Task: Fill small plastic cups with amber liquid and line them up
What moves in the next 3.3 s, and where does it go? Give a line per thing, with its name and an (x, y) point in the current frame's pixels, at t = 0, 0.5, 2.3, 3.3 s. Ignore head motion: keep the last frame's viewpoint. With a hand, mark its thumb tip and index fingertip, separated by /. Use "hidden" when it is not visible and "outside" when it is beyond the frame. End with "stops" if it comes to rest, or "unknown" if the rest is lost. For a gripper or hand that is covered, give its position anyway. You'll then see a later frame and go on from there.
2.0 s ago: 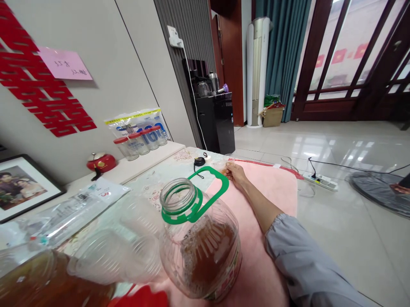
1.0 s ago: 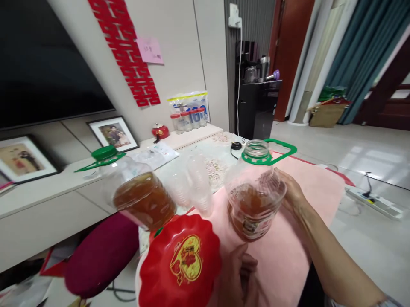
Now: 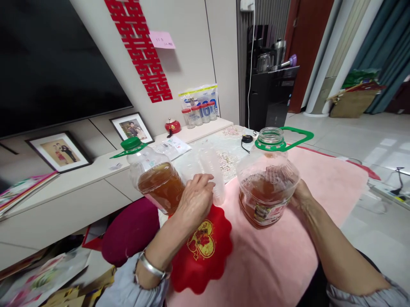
left hand: (209, 192)/(215, 189) (209, 191)/(208, 197) (193, 233)/(196, 232) (281, 231)/(239, 190)
right hand: (276, 170)/(274, 170) (274, 169)/(270, 160) unknown

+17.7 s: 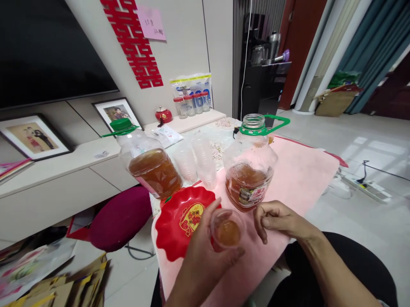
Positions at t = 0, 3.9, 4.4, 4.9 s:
small clear plastic cup: (227, 231) (281, 142) stops
right hand: (262, 223)/(262, 230) (295, 137)/(291, 139) (263, 159)/(260, 163) (260, 166)/(265, 169)

